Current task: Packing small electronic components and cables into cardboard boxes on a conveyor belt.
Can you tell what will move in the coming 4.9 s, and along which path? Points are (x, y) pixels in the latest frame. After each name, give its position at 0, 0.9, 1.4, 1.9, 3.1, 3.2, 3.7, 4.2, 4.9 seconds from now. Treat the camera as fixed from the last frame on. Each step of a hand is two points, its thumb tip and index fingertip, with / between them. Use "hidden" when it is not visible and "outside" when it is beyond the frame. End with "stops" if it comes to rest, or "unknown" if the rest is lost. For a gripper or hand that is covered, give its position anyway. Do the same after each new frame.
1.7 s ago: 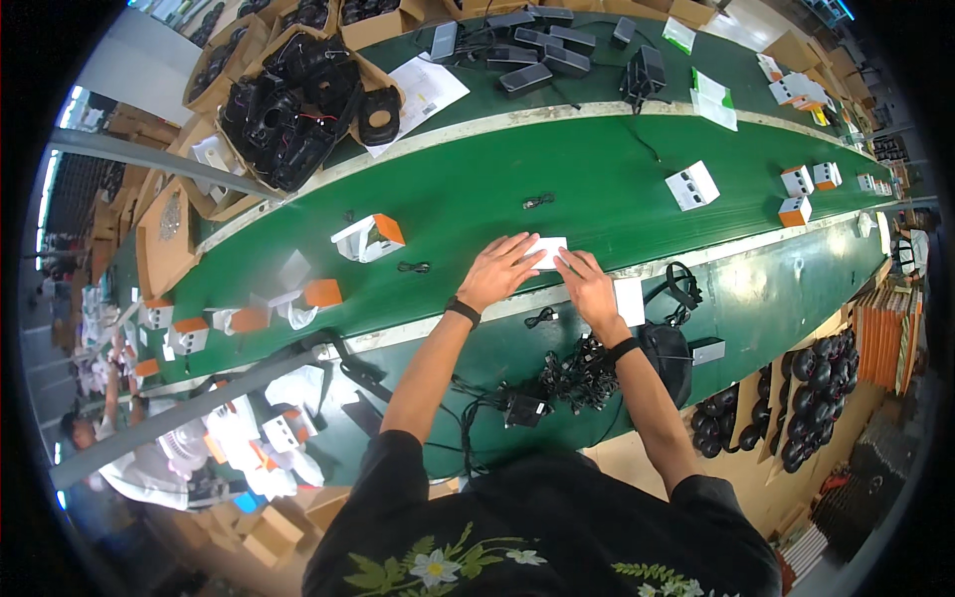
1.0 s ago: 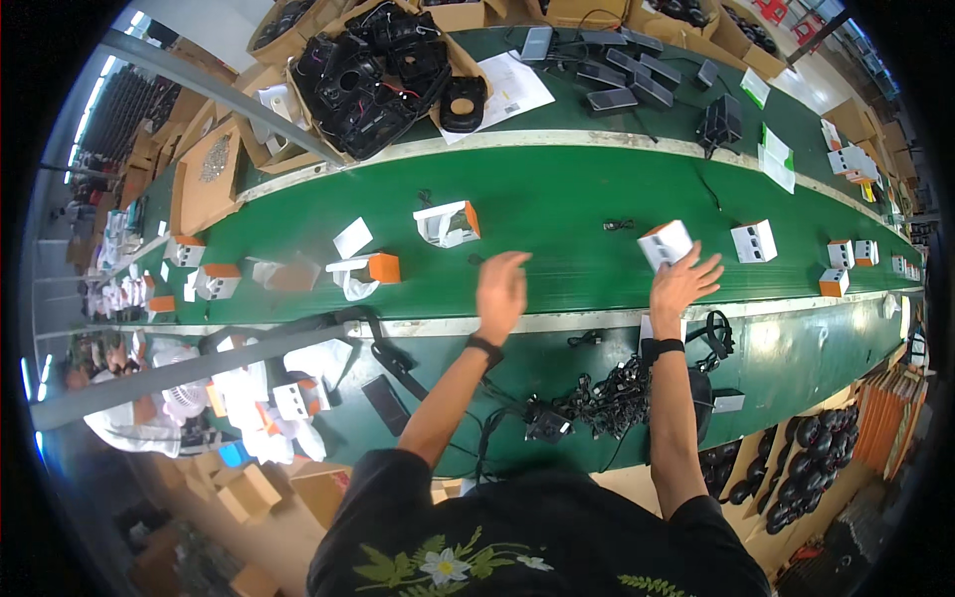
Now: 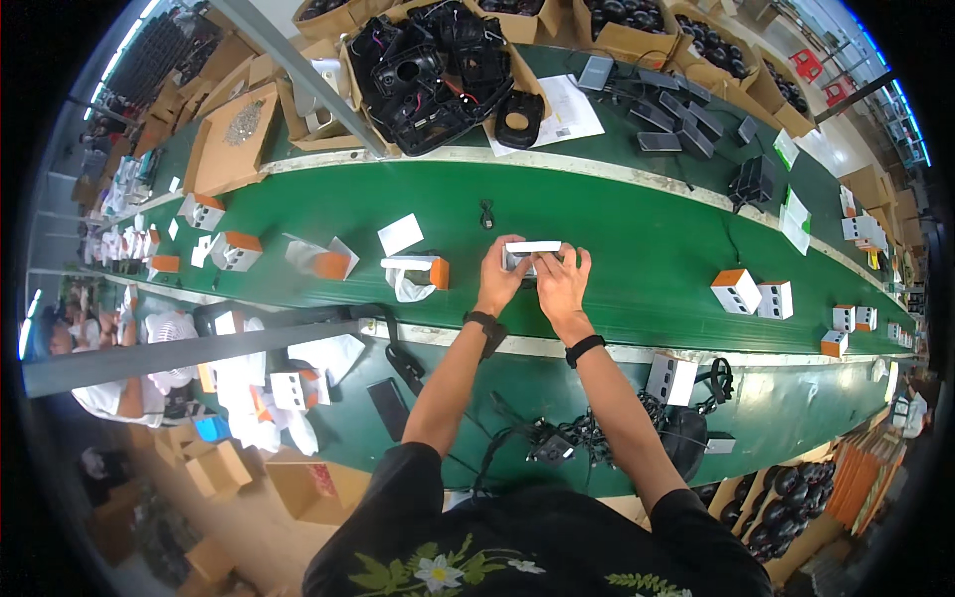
white and orange product box: (533, 257) (556, 263) (569, 265) (725, 260) stops
white and orange product box: (416, 275) (416, 275) (416, 275) (455, 280) (515, 295) (522, 301) (533, 300) (592, 272) (725, 288)
small coiled black cable: (545, 285) (545, 285) (545, 285) (566, 294) hidden hidden hidden hidden hidden
white paper leaflet: (400, 234) (400, 234) (400, 234) (400, 234) (400, 234) (400, 234) (400, 234) (400, 234) (448, 274)
left hand: (530, 260)/(523, 240) (547, 281)/(558, 256) (556, 296)/(574, 265) (459, 291)/(429, 256) (513, 291)/(516, 267) (515, 306)/(525, 280) (525, 317)/(542, 295) (486, 242)/(478, 220) (464, 281)/(446, 273)
right hand: (543, 263)/(539, 253) (571, 283)/(577, 273) (580, 283)/(589, 257) (584, 311)/(579, 290) (531, 320)/(531, 307) (534, 321)/(537, 311) (554, 317)/(549, 300) (602, 294)/(618, 273) (578, 264)/(584, 242)

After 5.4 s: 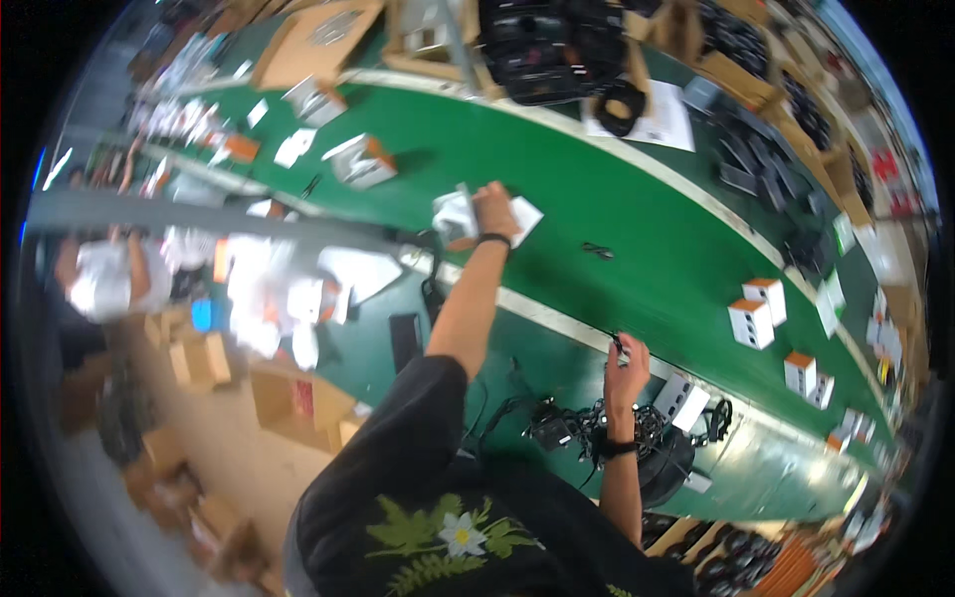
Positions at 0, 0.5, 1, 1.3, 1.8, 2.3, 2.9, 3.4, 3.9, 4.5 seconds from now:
white and orange product box: (457, 218) (457, 218) (457, 218) (457, 218) (496, 238) (534, 258) (552, 262) (570, 278) (589, 282) (602, 285)
small coiled black cable: (619, 348) (550, 508) (500, 544) (452, 595) (422, 556) (503, 258) hidden hidden hidden hidden
white paper leaflet: (521, 218) (299, 472) hidden hidden hidden hidden hidden hidden hidden hidden
left hand: (517, 226)/(495, 190) (478, 344)/(467, 330) (336, 431)/(328, 448) (353, 401)/(336, 391) (493, 249)/(492, 193) (537, 265)/(521, 238) (548, 264)/(549, 247) (552, 291)/(574, 273) (559, 289)/(586, 275) (555, 285)/(578, 262)
right hand: (615, 344)/(622, 335) (648, 438)/(659, 434) (617, 481)/(635, 475) (594, 512)/(615, 503) (562, 409)/(574, 392) (548, 273)/(550, 262) (555, 294)/(562, 281) (569, 299)/(574, 282) (583, 304)/(587, 286) (593, 303)/(612, 282)

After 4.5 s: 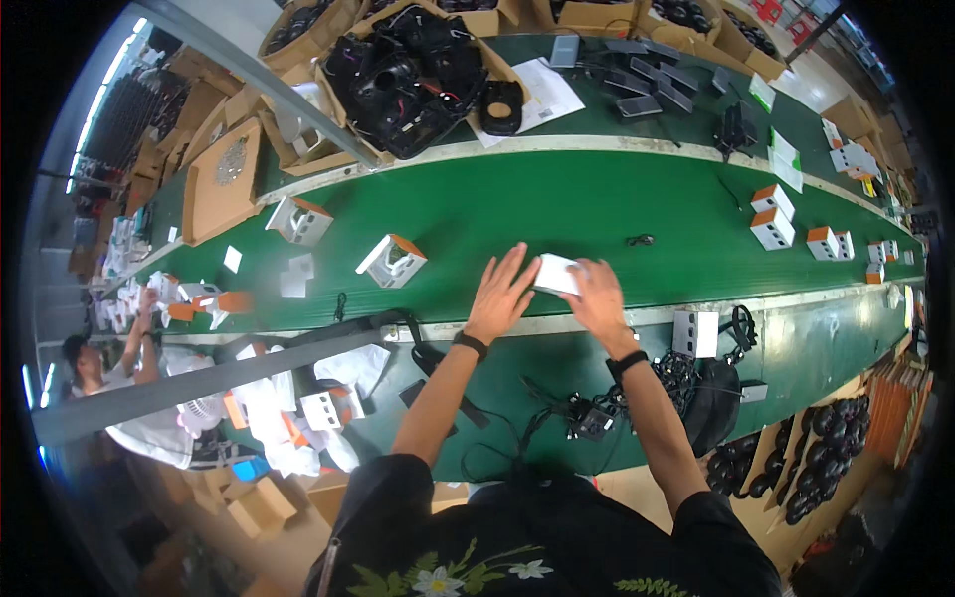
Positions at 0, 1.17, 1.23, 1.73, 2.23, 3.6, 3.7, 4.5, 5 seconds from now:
white and orange product box: (558, 275) (750, 246) stops
white and orange product box: (392, 261) (405, 262) (418, 261) (488, 281) (495, 288) (513, 276) (528, 271) (715, 209) (715, 209)
white and orange product box: (300, 221) (300, 221) (300, 221) (300, 221) (300, 221) (300, 221) (300, 221) (391, 204) (488, 273)
small coiled black cable: (640, 240) (508, 315) (486, 306) hidden hidden hidden hidden hidden hidden
small coiled black cable: hidden hidden hidden hidden hidden hidden hidden (632, 341) (589, 341)
left hand: (530, 294)/(538, 263) (432, 259)/(408, 243) (447, 259)/(423, 245) (495, 281)/(492, 253) (521, 275)/(516, 250) (524, 306)/(536, 276) (523, 302)/(538, 275) (404, 223)/(367, 200) (497, 290)/(475, 258)
right hand: (571, 292)/(578, 265) (525, 315)/(520, 305) (504, 306)/(497, 297) (519, 274)/(514, 266) (542, 286)/(549, 269) (546, 294)/(545, 258) (546, 292)/(540, 254) (658, 320)/(658, 305) (594, 350)/(596, 337)

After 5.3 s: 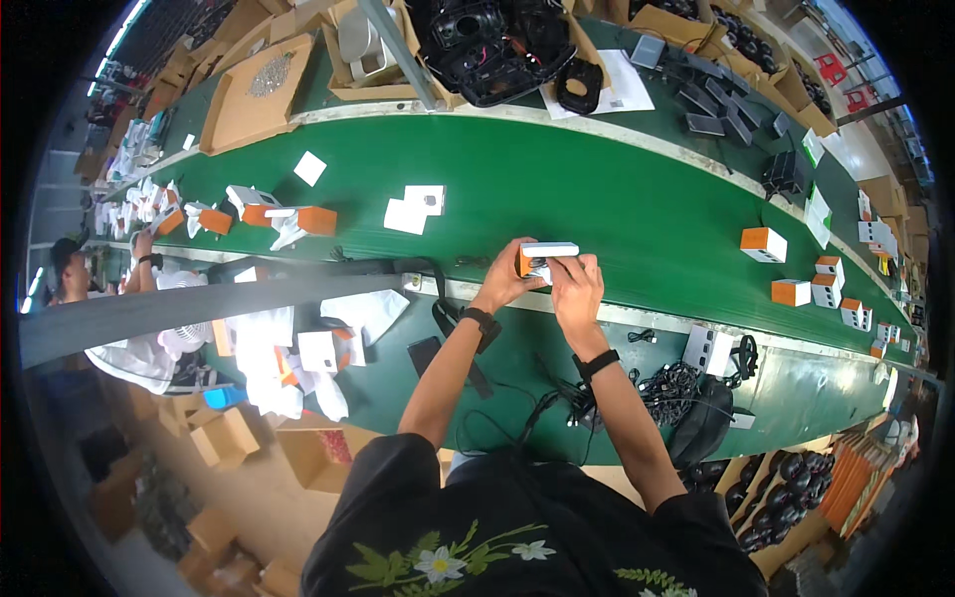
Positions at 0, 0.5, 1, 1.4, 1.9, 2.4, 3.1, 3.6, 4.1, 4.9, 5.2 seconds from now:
white and orange product box: (546, 260) (555, 260) (570, 256) (580, 263) (589, 263) (599, 265) (597, 263) (763, 281) stops
bunch of white paper leaflets: (413, 209) (413, 209) (413, 209) (413, 209) (413, 209) (413, 209) (413, 209) (413, 209) (493, 218) (393, 153) (411, 156)
left hand: (545, 281)/(538, 242) (547, 272)/(531, 250) (553, 268)/(547, 252) (561, 285)/(574, 260) (570, 281)/(584, 265) (577, 280)/(591, 267) (572, 287)/(586, 269) (571, 282)/(573, 271) (521, 253)/(527, 216) (431, 155)/(408, 153) (432, 163)/(407, 161)
right hand: (556, 274)/(552, 262) (565, 273)/(566, 260) (570, 276)/(572, 267) (572, 286)/(599, 271) (592, 283)/(595, 261) (606, 286)/(601, 262) (613, 286)/(598, 258) (642, 300)/(664, 269) (648, 354)/(647, 360) (604, 295)/(626, 277) (608, 292)/(630, 276)

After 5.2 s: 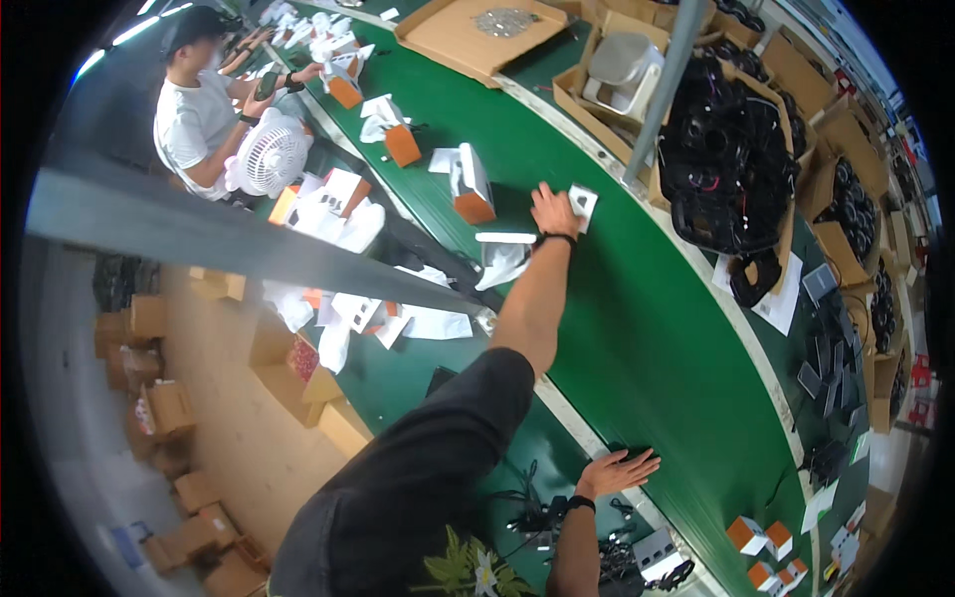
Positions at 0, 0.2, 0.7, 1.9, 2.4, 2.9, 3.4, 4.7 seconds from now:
white and orange product box: (504, 257) (504, 257) (504, 257) (504, 257) (504, 257) (504, 257) (504, 257) (618, 376)
bunch of white paper leaflets: (576, 207) (594, 253) (327, 323) (272, 397) (336, 412) hidden hidden hidden
left hand: (581, 221)/(563, 200) (585, 259)/(574, 233) (385, 323)/(376, 307) (323, 372)/(315, 367) (349, 405)/(342, 423) (392, 418)/(385, 415) (537, 360)/(535, 294) (588, 365)/(600, 330)
right hand: (630, 448)/(656, 447) (625, 438)/(651, 437) (640, 446)/(663, 447) (651, 433)/(676, 438) (651, 440)/(677, 437) (563, 538)/(575, 528) (553, 515)/(563, 507) (603, 367)/(614, 353)

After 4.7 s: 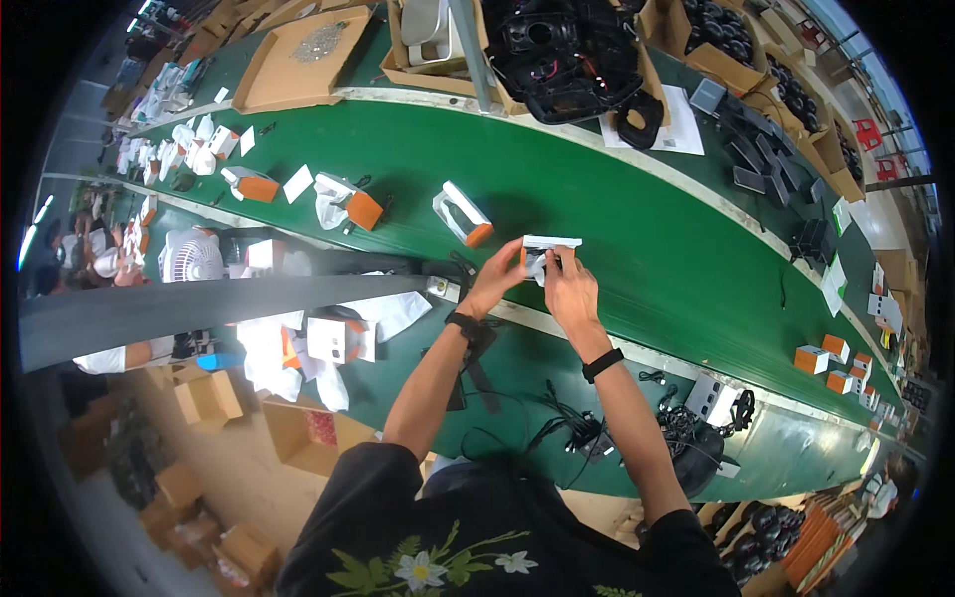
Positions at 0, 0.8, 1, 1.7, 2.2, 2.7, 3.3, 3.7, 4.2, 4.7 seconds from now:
white and orange product box: (549, 255) (582, 275) (588, 274) (681, 242) stops
white and orange product box: (463, 215) (463, 215) (463, 215) (463, 215) (463, 215) (497, 242) (567, 243) (581, 274) (595, 281) (611, 285)
small coiled black cable: hidden hidden hidden (507, 271) (515, 290) (525, 244) (569, 254) hidden hidden hidden
left hand: (542, 274)/(535, 240) (565, 287)/(581, 261) (570, 284)/(587, 264) (501, 282)/(511, 269) (512, 294)/(515, 276) (520, 223)/(511, 198) (553, 261)/(547, 245) (553, 261)/(565, 243) (561, 269)/(579, 246) (567, 296)/(589, 272)
right hand: (556, 268)/(557, 251) (582, 286)/(587, 272) (587, 288)/(588, 275) (591, 287)/(596, 273) (525, 305)/(524, 291) (534, 257)/(534, 245) (570, 267)/(566, 249) (569, 285)/(579, 274) (586, 281)/(609, 261) (586, 300)/(592, 274)

